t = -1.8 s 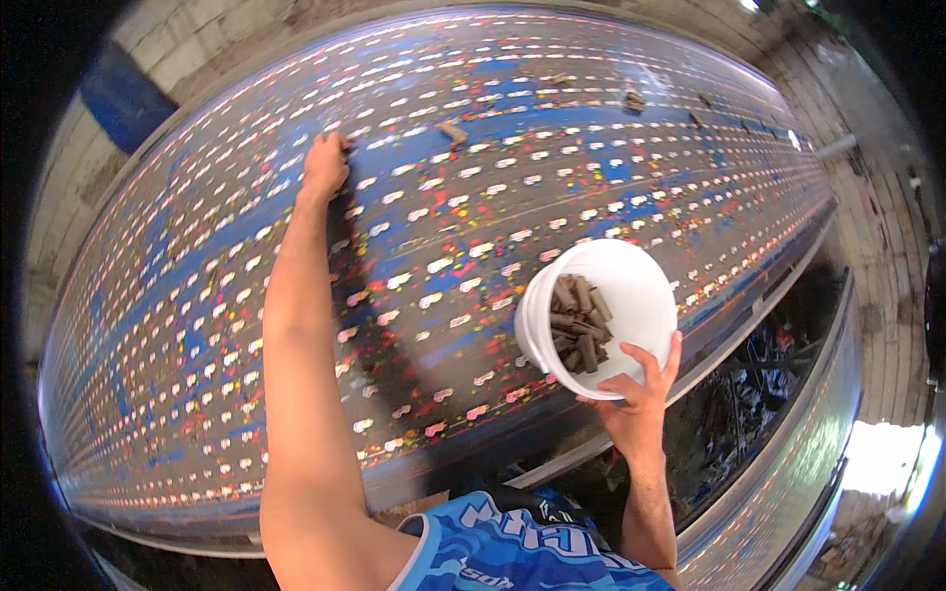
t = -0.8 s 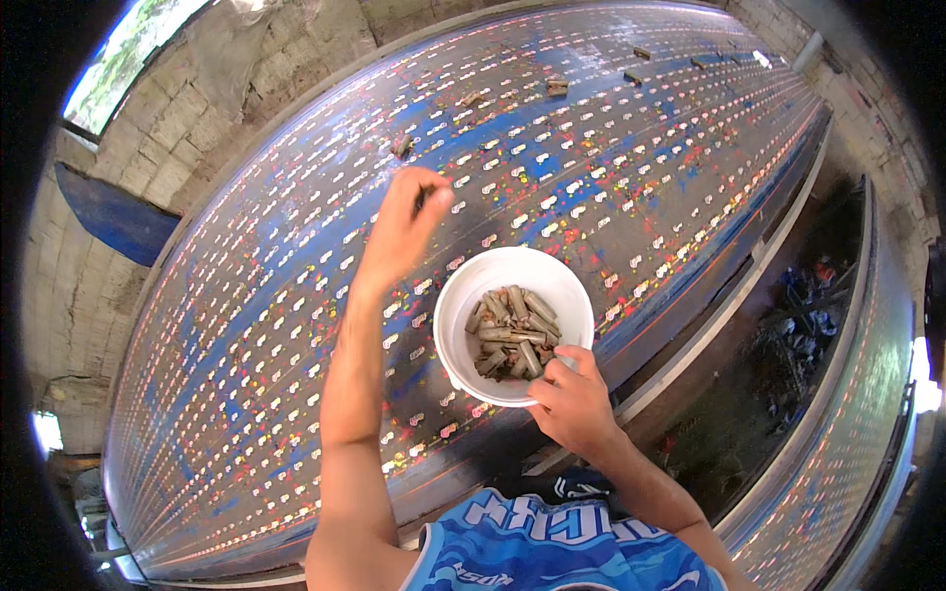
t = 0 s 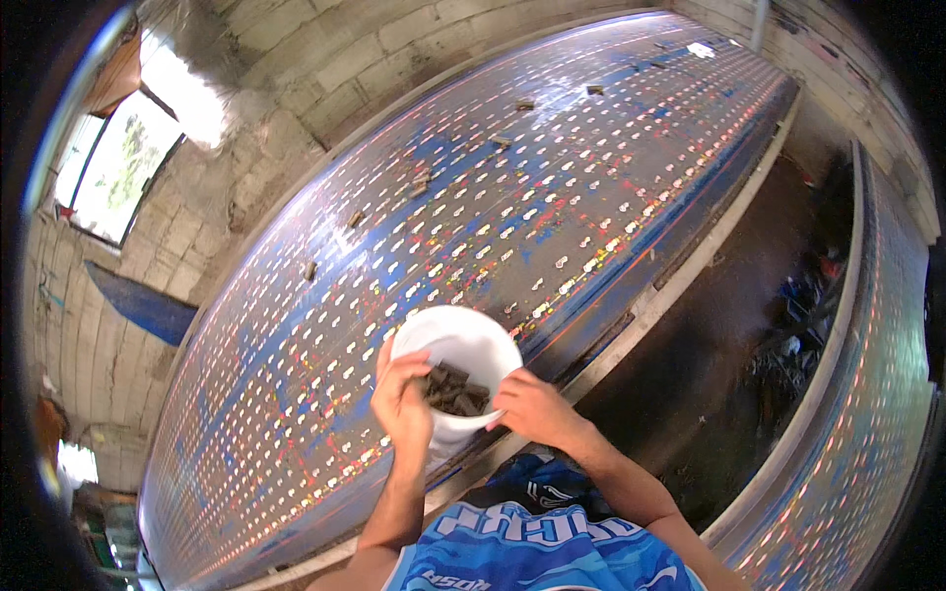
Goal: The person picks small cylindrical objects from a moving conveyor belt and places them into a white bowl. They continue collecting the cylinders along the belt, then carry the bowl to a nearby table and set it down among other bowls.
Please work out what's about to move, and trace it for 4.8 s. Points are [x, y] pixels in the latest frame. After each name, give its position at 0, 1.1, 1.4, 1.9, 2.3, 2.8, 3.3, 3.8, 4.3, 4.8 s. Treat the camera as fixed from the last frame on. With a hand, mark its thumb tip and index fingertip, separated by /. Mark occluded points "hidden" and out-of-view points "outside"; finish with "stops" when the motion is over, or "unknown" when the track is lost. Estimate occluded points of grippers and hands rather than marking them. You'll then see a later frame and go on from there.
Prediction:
white plastic bucket: [452, 369] [601, 229] [603, 232] [597, 230] [625, 225] [719, 141] [716, 146] stops
bunch of small brown cylinders: [310, 272] [310, 272] [318, 253] [410, 170] hidden hidden hidden hidden hidden hidden
bunch of small brown cylinders: [420, 186] [420, 186] [420, 186] [420, 186] [420, 186] [420, 186] [420, 186] [416, 206] hidden hidden
bunch of small brown cylinders: [501, 143] [501, 143] [501, 143] [501, 143] [501, 143] [501, 143] [501, 143] [501, 143] [503, 138] [594, 103]
left hand: [411, 381]/[426, 370] [365, 229]/[354, 221] [320, 263]/[312, 261] [409, 196]/[408, 195] [623, 204]/[628, 184] [724, 171]/[724, 161] [533, 179]/[529, 180] [414, 208]/[398, 209] [503, 154]/[490, 147] [594, 122]/[582, 119]
right hand: [494, 424]/[503, 412] [645, 262]/[625, 253] [644, 261]/[627, 254] [637, 265]/[622, 258] [669, 260]/[673, 258] [733, 179]/[739, 176] [743, 177]/[745, 169] [753, 178]/[746, 169] [753, 180]/[745, 172] [746, 179]/[739, 173]

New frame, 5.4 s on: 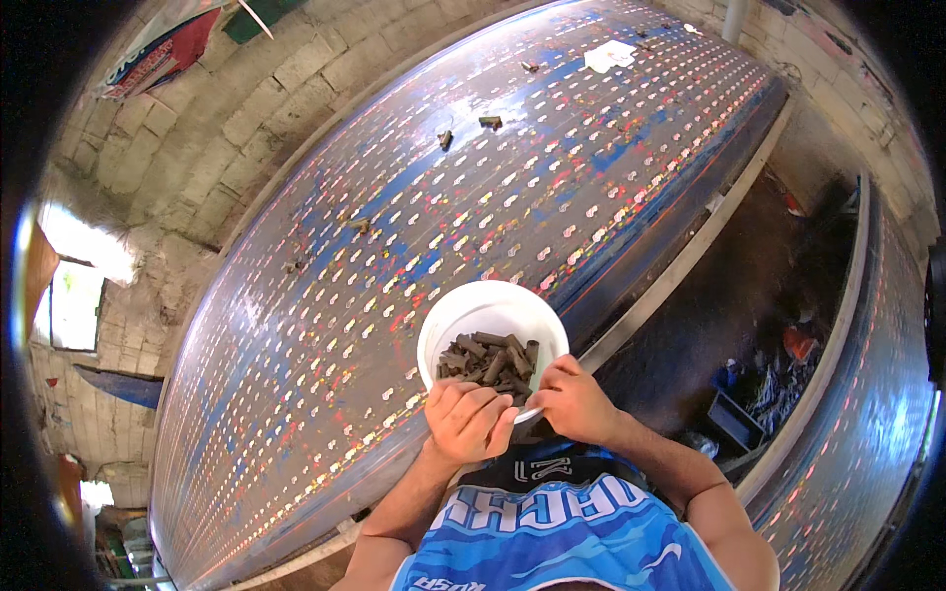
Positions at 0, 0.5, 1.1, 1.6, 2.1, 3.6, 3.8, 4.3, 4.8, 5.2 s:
white plastic bucket: [492, 349] [591, 185] [602, 197] [601, 198] [611, 199] [699, 93] [700, 94] [703, 95] [699, 86] [727, 80]
bunch of small brown cylinders: [359, 225] [359, 225] [359, 225] [373, 218] [523, 218] hidden hidden hidden hidden hidden
bunch of small brown cylinders: [491, 121] [491, 121] [491, 121] [491, 121] [491, 121] [491, 121] [491, 121] [556, 113] hidden hidden
left hand: [513, 406]/[508, 399] [475, 298]/[469, 287] [296, 265]/[286, 263] [371, 233]/[373, 215] [519, 241]/[518, 226] [439, 151]/[431, 142] [447, 157]/[438, 144] [549, 139]/[551, 128] [711, 91]/[717, 78] [754, 91]/[756, 98]
right hand: [545, 405]/[534, 405] [606, 239]/[602, 232] [628, 246]/[624, 238] [628, 246]/[620, 235] [648, 246]/[643, 242] [724, 117]/[725, 114] [725, 117]/[726, 116] [726, 122]/[727, 118] [731, 117]/[729, 117] [750, 116]/[750, 112]

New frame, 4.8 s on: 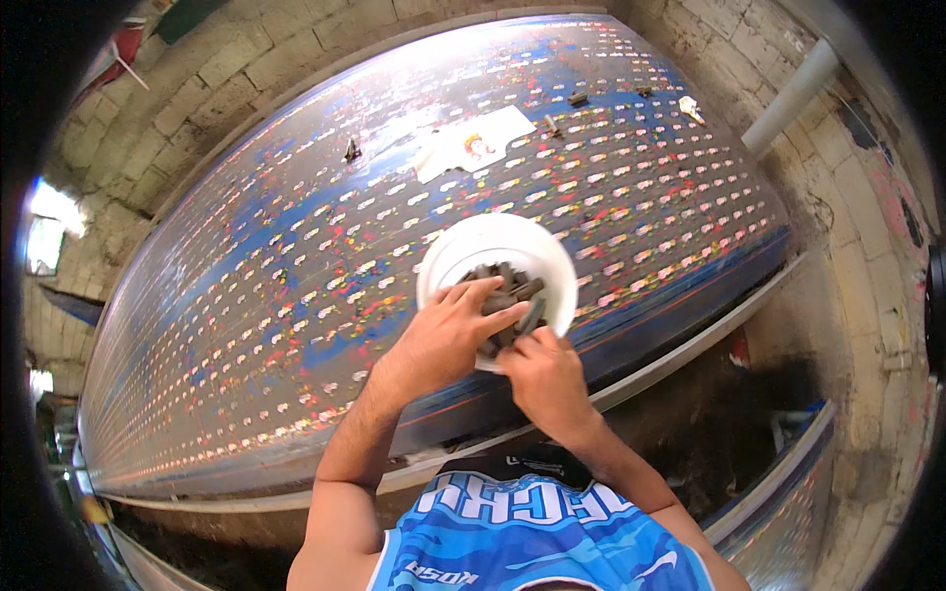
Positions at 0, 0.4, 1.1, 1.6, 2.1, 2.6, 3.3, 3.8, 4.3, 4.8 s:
white plastic bucket: [497, 287] [554, 300] [695, 217] [697, 223] [697, 225] [699, 222] [744, 201] [775, 211] [784, 210] [783, 207]
white printed cloth piece: [473, 143] [473, 143] [479, 138] [494, 147] stops
bunch of small brown cylinders: [352, 151] [352, 151] [352, 151] [352, 151] [346, 143] [448, 125] hidden hidden hidden hidden
left hand: [476, 328]/[513, 302] [592, 354]/[582, 369] [531, 161]/[518, 137] [460, 138]/[446, 146] [356, 149]/[348, 148] [438, 137]/[429, 137] [781, 226]/[770, 235] [564, 120]/[548, 109] [571, 102]/[565, 93] [639, 105]/[642, 95]
right hand: [512, 370]/[509, 369] [583, 364]/[585, 362] [714, 262]/[722, 259] [722, 268]/[729, 264] [728, 279]/[725, 268] [718, 280]/[711, 264] [747, 262]/[752, 256] [803, 245]/[804, 244] stops

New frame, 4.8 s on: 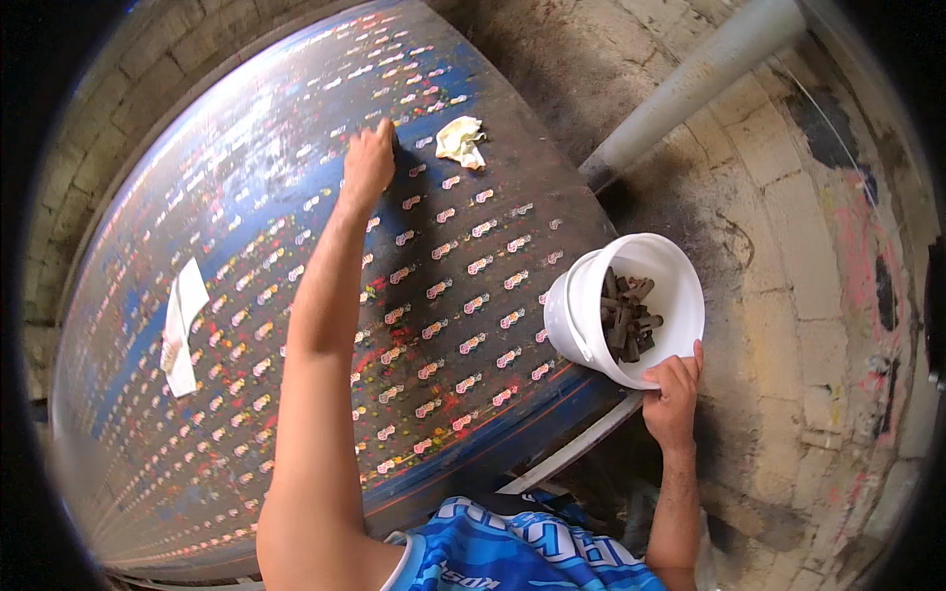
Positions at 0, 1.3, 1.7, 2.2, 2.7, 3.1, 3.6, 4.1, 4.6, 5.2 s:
white plastic bucket: [627, 310] [663, 372] [663, 330] [760, 431] [708, 580] outside outside outside outside outside
left hand: [385, 149]/[389, 130] [646, 365]/[626, 340] [679, 304]/[674, 264] [779, 417]/[780, 395] [732, 574]/[729, 570] outside outside outside outside outside
right hand: [658, 384]/[652, 380] [671, 407]/[684, 384] [664, 369]/[640, 358] [742, 457]/[736, 449] outside outside outside outside outside outside

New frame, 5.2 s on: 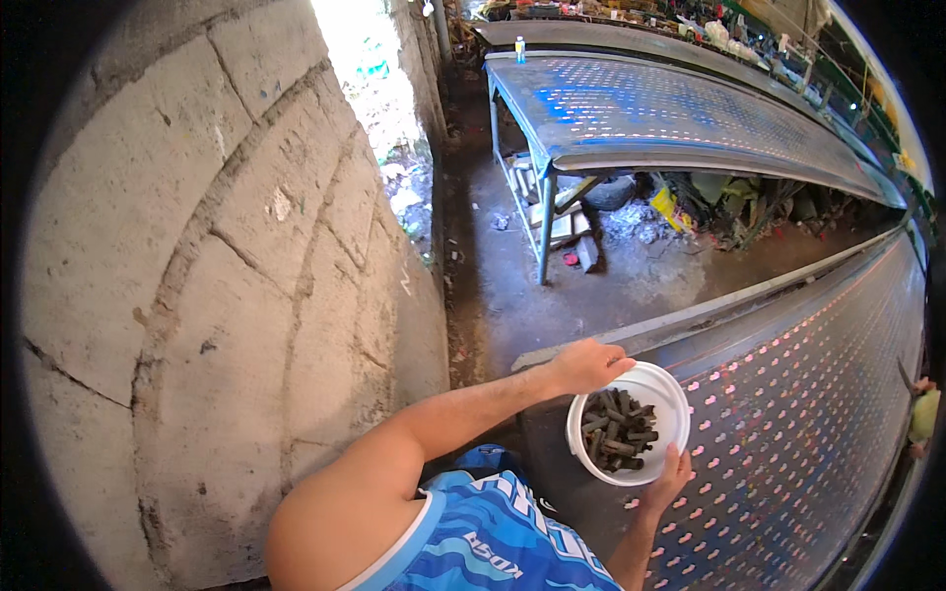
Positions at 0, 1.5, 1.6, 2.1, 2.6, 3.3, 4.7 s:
white plastic bucket: [628, 423] [628, 416] [645, 372] [639, 156] [595, 137] [671, 140] [806, 166]
left hand: [630, 369]/[617, 372] [631, 344]/[650, 361] [642, 300]/[663, 323] [614, 132]/[621, 132] [569, 121]/[565, 124] [648, 121]/[646, 121] [796, 151]/[794, 152]
right hand: [674, 449]/[665, 447] [626, 475]/[621, 484] [642, 413]/[640, 427] [665, 167]/[676, 177] [621, 148]/[621, 147] [690, 159]/[693, 162] [817, 180]/[816, 184]

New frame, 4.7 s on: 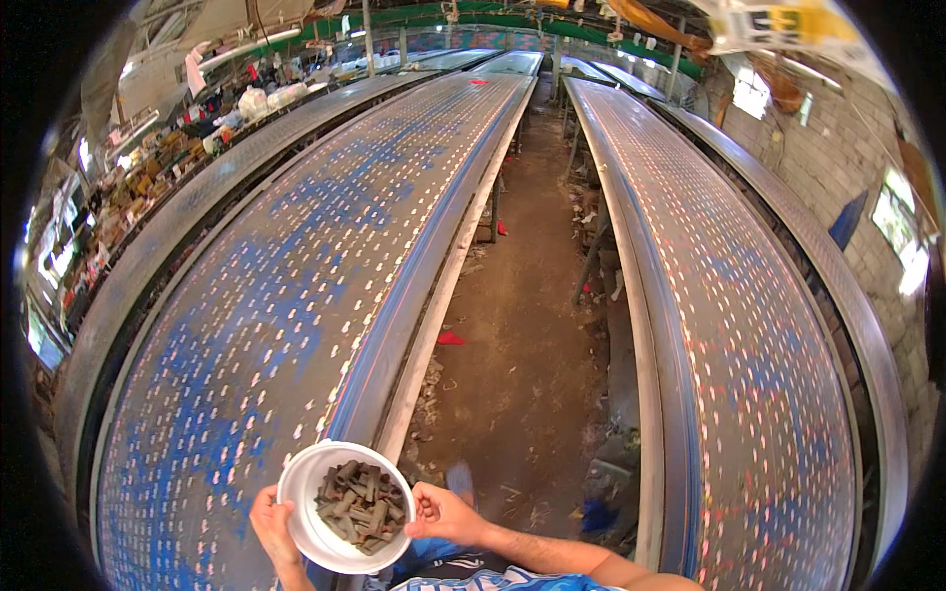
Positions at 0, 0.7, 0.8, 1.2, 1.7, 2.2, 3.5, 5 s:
white plastic bucket: [346, 507] [448, 245] [457, 227] [486, 170] [493, 133] [484, 116] [516, 89] [530, 76]
left hand: [287, 505]/[288, 492] [410, 233]/[406, 231] [421, 215]/[418, 215] [458, 161]/[454, 160] [471, 128]/[467, 130] [464, 114]/[461, 117] [507, 83]/[505, 82] [524, 72]/[522, 72]
right hand: [405, 529]/[411, 512] [485, 262]/[483, 265] [492, 241]/[492, 244] [513, 178]/[510, 186] [516, 136]/[515, 140] [502, 114]/[502, 120] [526, 94]/[523, 97] [537, 80]/[535, 82]

